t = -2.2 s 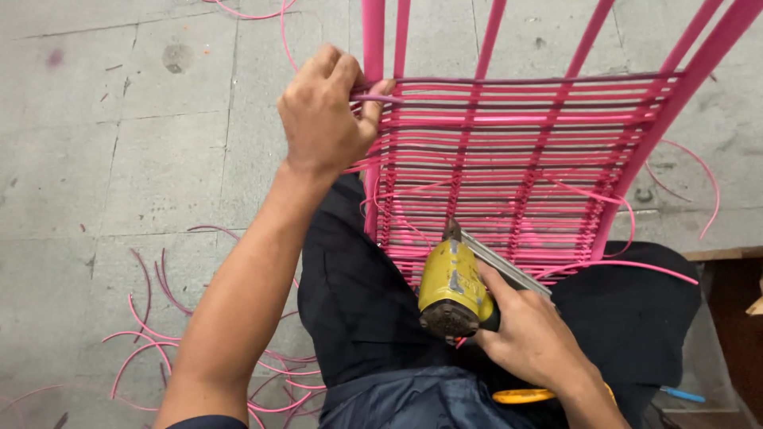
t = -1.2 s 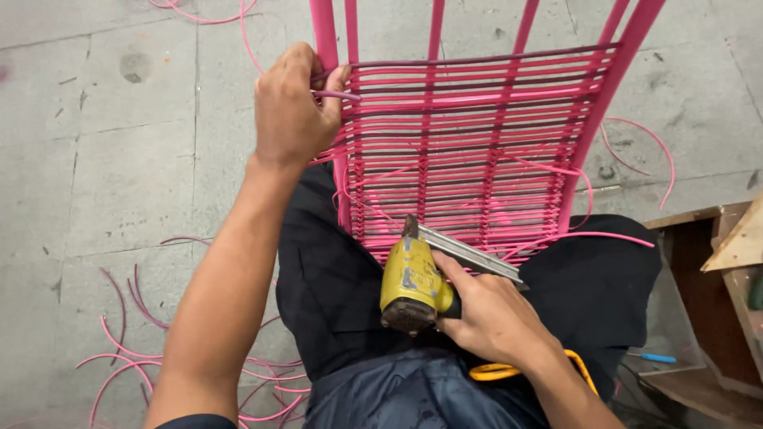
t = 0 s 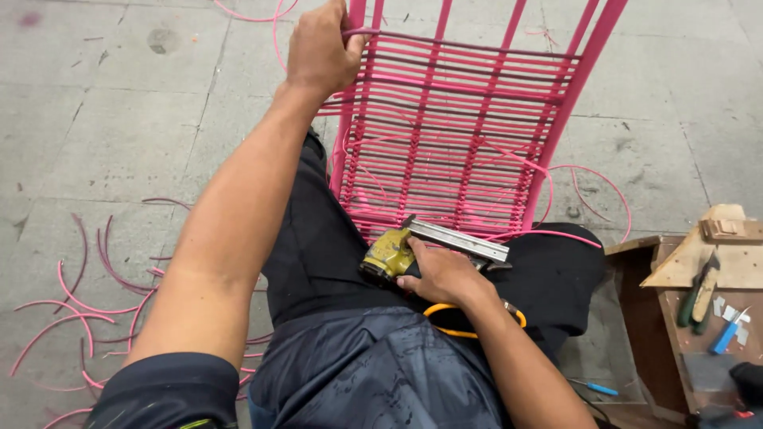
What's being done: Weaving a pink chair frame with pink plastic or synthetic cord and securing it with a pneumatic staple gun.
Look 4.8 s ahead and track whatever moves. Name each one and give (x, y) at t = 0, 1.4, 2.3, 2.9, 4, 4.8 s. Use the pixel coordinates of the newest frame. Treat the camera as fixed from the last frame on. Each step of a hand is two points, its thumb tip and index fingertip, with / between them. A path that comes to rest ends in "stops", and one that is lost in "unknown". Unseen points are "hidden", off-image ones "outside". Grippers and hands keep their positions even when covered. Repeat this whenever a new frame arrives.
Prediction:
yellow pneumatic staple gun: (399, 254) (394, 256) (395, 254) (389, 252) (411, 155) (407, 148)
pink woven chair frame: (453, 101) (443, 105) (442, 98) (442, 95) (442, 85) (438, 81)
dark purple cord strand: (459, 45) (460, 44) (463, 44) (470, 61) (472, 88) (472, 89)
left hand: (364, 34)/(344, 29) (354, 34)/(341, 27) (358, 25)/(338, 24) (362, 33)/(338, 35) (362, 47)/(341, 46) (361, 48)/(339, 46)
right hand: (398, 285)/(412, 238) (394, 283)/(408, 236) (392, 285)/(408, 235) (387, 276)/(409, 230) (361, 161)/(369, 158) (361, 156)/(369, 163)

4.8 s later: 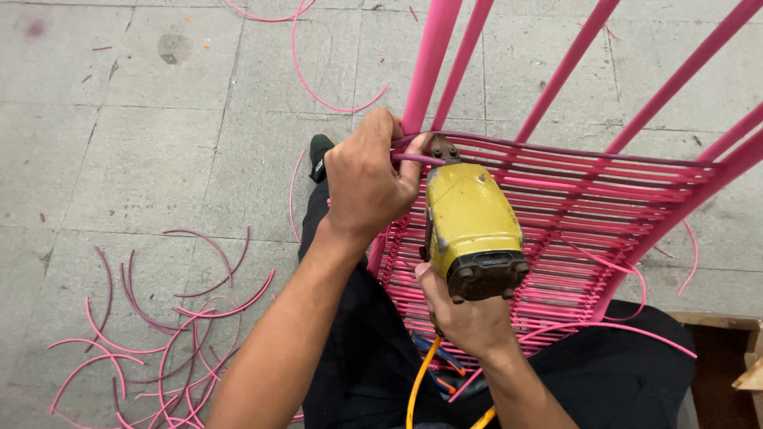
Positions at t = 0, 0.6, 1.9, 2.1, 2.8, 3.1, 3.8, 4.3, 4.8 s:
yellow pneumatic staple gun: (470, 226) (455, 214) (478, 358) (487, 367) stops
dark purple cord strand: (554, 149) (557, 143) (546, 132) (549, 134) (560, 144) (567, 135) (568, 143) stops
bunch of spare pink cords: (584, 324) (584, 324) (584, 324) (584, 324) (584, 324) (584, 324) (584, 324) (584, 324) (628, 320)
left hand: (427, 134)/(398, 136) (427, 129)/(400, 130) (404, 129)/(392, 133) (407, 129)/(395, 134) (411, 130)/(403, 127) (415, 131)/(396, 119) (382, 266)/(383, 262) (382, 265)/(391, 251) (395, 258)/(404, 249)
right hand: (424, 265)/(434, 272) (415, 265)/(422, 254) (503, 420)/(502, 354) (516, 379)/(513, 323) (447, 124)/(456, 121) (457, 140)/(473, 111) (558, 381)/(558, 360) (551, 399)/(549, 379) (682, 324)/(679, 307)

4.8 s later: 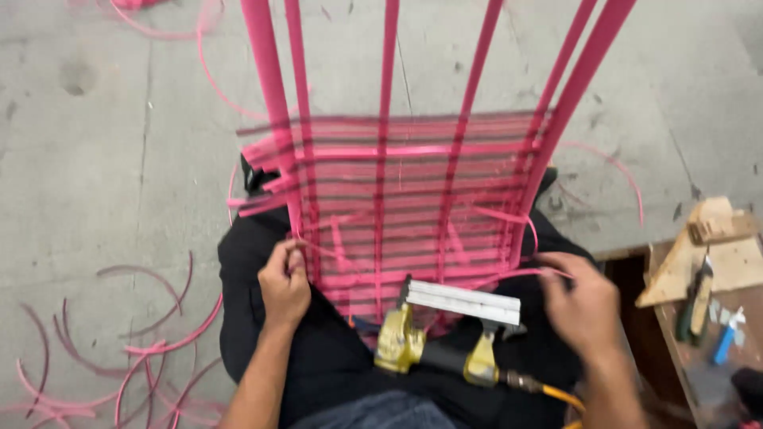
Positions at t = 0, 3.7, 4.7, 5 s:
pink woven chair frame: (417, 161) (489, 122) stops
pink cord strand: hidden (439, 115) (554, 194) (484, 219)
bunch of spare pink cords: (513, 274) (356, 150) (420, 271) (441, 267)
left hand: (293, 249)/(301, 239) (241, 186)/(240, 182) (518, 286)/(519, 284) (587, 307)/(609, 287)
right hand: (540, 269)/(539, 255) (502, 221)/(488, 219) (674, 349)/(664, 320) (607, 250)/(596, 241)

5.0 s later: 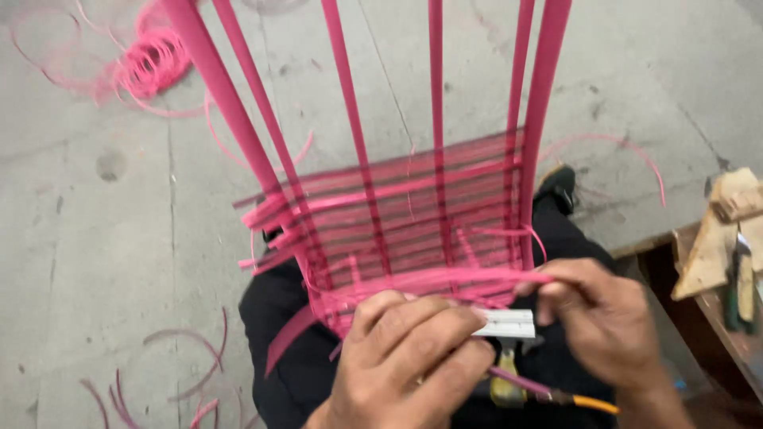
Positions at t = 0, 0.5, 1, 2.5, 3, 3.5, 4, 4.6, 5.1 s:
yellow pneumatic staple gun: (507, 363) (507, 363) (507, 363) (507, 363) (507, 363) (507, 363) (429, 360) (426, 366) (565, 213)
pink cord strand: (417, 278) (448, 217) (392, 199) (375, 190) (372, 178) (369, 176) stops
left hand: (477, 363)/(486, 346) (601, 278)/(638, 287) (498, 214)/(515, 201) (481, 181)/(488, 169) (478, 153)/(478, 150) (475, 144)/(467, 154) (472, 148)/(463, 158) (456, 159)/(463, 162) (456, 160)/(461, 158)
right hand: (553, 282)/(542, 275) (761, 295)/(756, 299) (524, 208)/(538, 188) (499, 180)/(496, 173) (532, 176)/(529, 170) (512, 198)/(507, 190) (414, 401)/(406, 366) (445, 392)/(423, 354) (509, 280)/(521, 276)

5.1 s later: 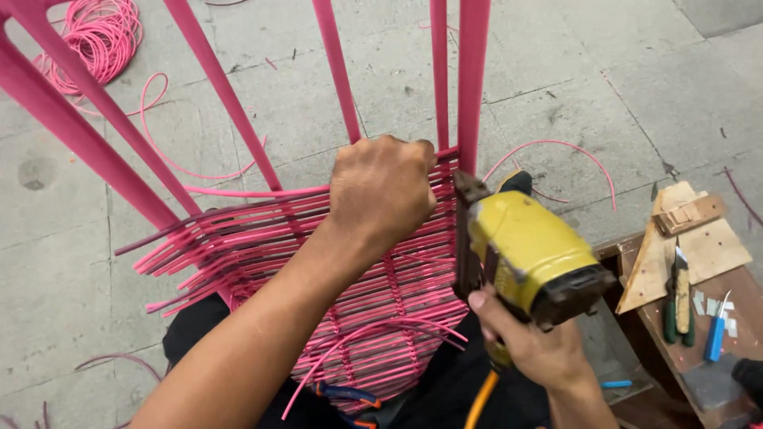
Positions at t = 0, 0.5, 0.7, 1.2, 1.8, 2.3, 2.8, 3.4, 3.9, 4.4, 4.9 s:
yellow pneumatic staple gun: (525, 250) (516, 230) (514, 231) (512, 233) (494, 229) (408, 402) (401, 413) (398, 415) outside outside outside
pink cord strand: (310, 192) (307, 190) (308, 191) (308, 190) (301, 189) (311, 192) (325, 190) (306, 190) (280, 203) (360, 184) (380, 178)
left hand: (411, 173)/(417, 170) (405, 173)/(414, 167) (405, 173)/(412, 168) (397, 169)/(409, 168) (405, 168)/(411, 166) (415, 171)/(417, 173) (445, 163)/(430, 165) (415, 170)/(406, 168) (382, 185)/(371, 184) (347, 194)/(347, 186) (362, 192)/(367, 187)
right hand: (473, 298)/(486, 293) (466, 278)/(467, 236) (464, 277)/(466, 238) (464, 275)/(474, 284) (456, 277)/(458, 270) outside/(432, 335) outside/(411, 378) outside/(411, 399) outside/(417, 365) (412, 187)/(403, 181) (395, 178)/(384, 182)

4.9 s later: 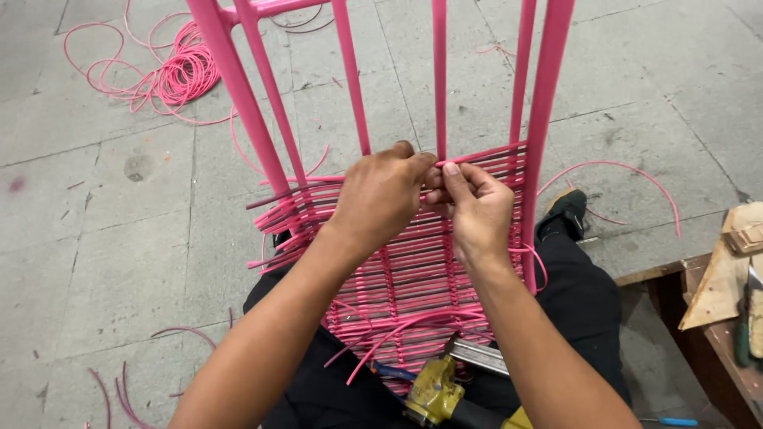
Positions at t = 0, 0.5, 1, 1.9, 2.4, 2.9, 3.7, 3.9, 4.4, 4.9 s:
yellow pneumatic staple gun: (444, 389) (444, 389) (435, 387) (478, 232) (468, 230) (464, 228) (420, 405) (422, 400) (435, 420) (435, 420)
pink cord strand: (439, 164) (434, 161) (432, 159) (326, 185) (326, 186) (329, 186) (335, 186) (337, 181) (420, 176) (424, 172)
left hand: (425, 172)/(429, 170) (408, 174)/(418, 172) (407, 175)/(416, 171) (398, 186)/(403, 180) (396, 186)/(400, 181) (400, 186)/(403, 177) (402, 181)/(410, 177) (424, 172)/(409, 155) (425, 186)/(398, 184) (422, 186)/(406, 172)
right hand: (450, 167)/(439, 170) (424, 310)/(423, 315) outside/(454, 365) (444, 278)/(450, 282) (440, 277)/(450, 273) (439, 280)/(447, 289) outside/(442, 350) outside/(446, 373) (461, 389)/(448, 355) (443, 170)/(432, 188)

